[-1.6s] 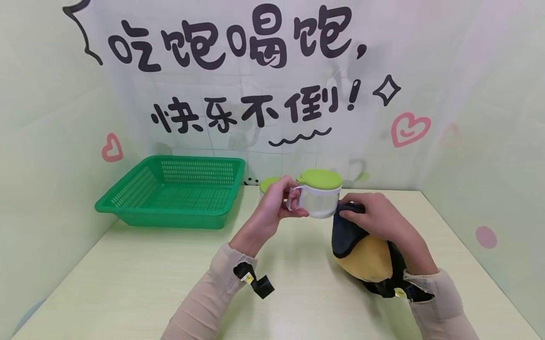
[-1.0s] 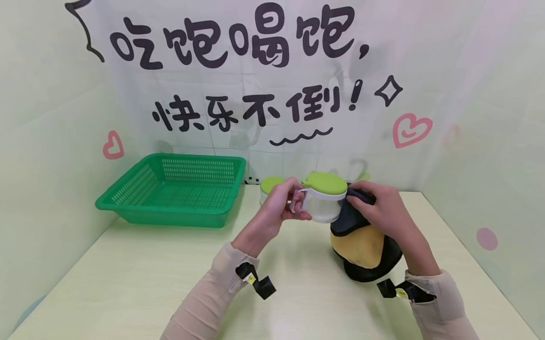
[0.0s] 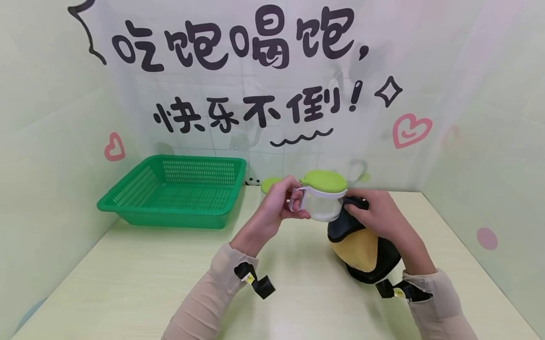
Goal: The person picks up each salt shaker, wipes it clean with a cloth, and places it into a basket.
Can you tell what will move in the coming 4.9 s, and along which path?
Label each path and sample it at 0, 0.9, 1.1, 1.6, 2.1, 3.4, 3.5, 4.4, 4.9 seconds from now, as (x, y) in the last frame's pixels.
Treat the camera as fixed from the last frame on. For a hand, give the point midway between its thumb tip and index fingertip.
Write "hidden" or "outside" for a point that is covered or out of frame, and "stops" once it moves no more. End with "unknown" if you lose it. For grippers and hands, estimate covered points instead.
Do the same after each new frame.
salt shaker with green lid: (324, 195) (325, 196) (325, 196) (329, 200) (326, 199) (329, 204) (328, 204) (328, 204) (335, 224)
navy and yellow cloth: (363, 243) (363, 246) (363, 247) (359, 235) (356, 245) (354, 234) (352, 237) (349, 248) (344, 255)

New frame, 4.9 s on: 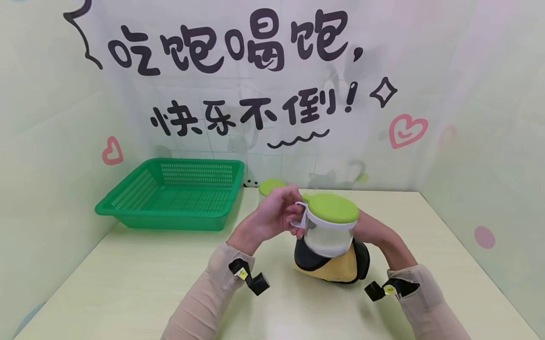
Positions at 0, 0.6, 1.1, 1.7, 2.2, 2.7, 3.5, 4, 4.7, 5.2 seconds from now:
salt shaker with green lid: (330, 225) (334, 231) (335, 229) (323, 209) (313, 193) (305, 183) (226, 178) (181, 185) stops
navy and yellow cloth: (340, 255) (334, 265) (335, 261) (351, 239) (355, 231) stops
left hand: (287, 203) (292, 207) (293, 206) (282, 194) (273, 185) (273, 183) (203, 176) (164, 173) (164, 185) (166, 187)

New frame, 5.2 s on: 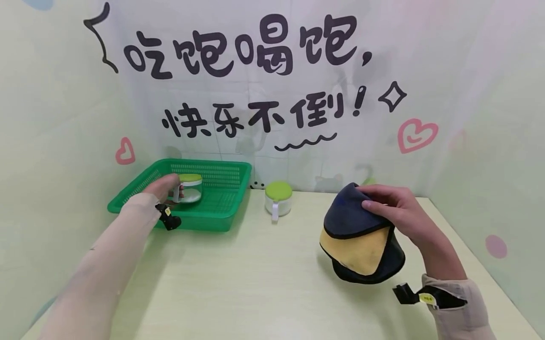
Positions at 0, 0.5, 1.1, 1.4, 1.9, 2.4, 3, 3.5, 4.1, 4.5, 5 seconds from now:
salt shaker with green lid: (278, 198) (278, 198) (278, 198) (278, 198) (278, 198) (278, 198) (278, 198) (278, 198) (278, 198) (282, 197) (305, 187)
left hand: (175, 187) (177, 191) (170, 192) (167, 169) (211, 165) (262, 188) (270, 211) (270, 207) (267, 208) (267, 205) (285, 201)

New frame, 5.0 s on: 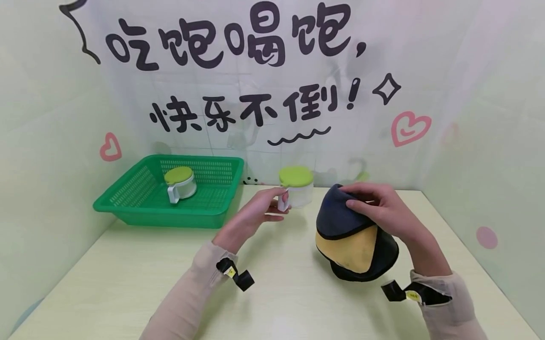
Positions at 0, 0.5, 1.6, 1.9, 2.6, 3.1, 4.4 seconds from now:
salt shaker with green lid: (296, 186) (311, 187) (315, 190) (314, 190) (310, 188) stops
navy and yellow cloth: (355, 235) (344, 246) (342, 249) (340, 247) (337, 248) (337, 251) (339, 243)
left hand: (278, 197) (291, 202) stops
right hand: (335, 197) (316, 207) (305, 215) (305, 214) (302, 216) (302, 217) (310, 208)

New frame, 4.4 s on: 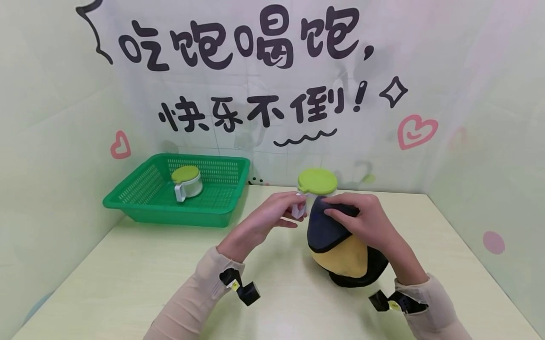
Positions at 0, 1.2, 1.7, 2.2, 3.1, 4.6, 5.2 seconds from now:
navy and yellow cloth: (346, 244) (348, 242) (352, 251) (353, 252) (355, 256) (358, 249) (362, 252)
right hand: (316, 209) (321, 205) (317, 215) (317, 217) (318, 222) (325, 214) (326, 217)

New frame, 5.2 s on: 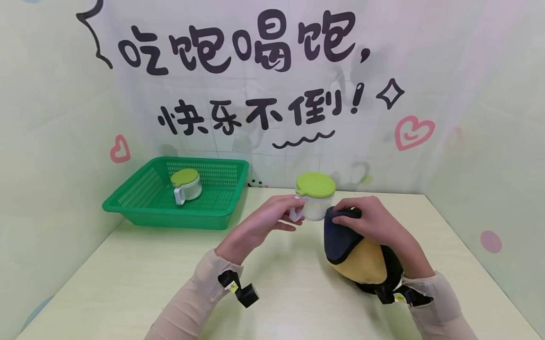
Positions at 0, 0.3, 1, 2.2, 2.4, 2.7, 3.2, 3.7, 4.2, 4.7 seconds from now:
salt shaker with green lid: (315, 195) (316, 197) (315, 196) (317, 199) (318, 199) (319, 201) (329, 221) (340, 239) (344, 266) (340, 260)
navy and yellow cloth: (361, 252) (360, 248) (362, 250) (363, 246) (365, 248) (366, 246) (372, 246) (374, 256) (381, 274) (376, 271)
left hand: (295, 207) (296, 208) (294, 208) (296, 210) (296, 210) (295, 212) (298, 223) (302, 233) (305, 249) (303, 245)
right hand: (325, 218) (327, 211) (327, 215) (331, 208) (333, 209) (335, 206) (340, 203) (336, 209) (323, 232) (321, 228)

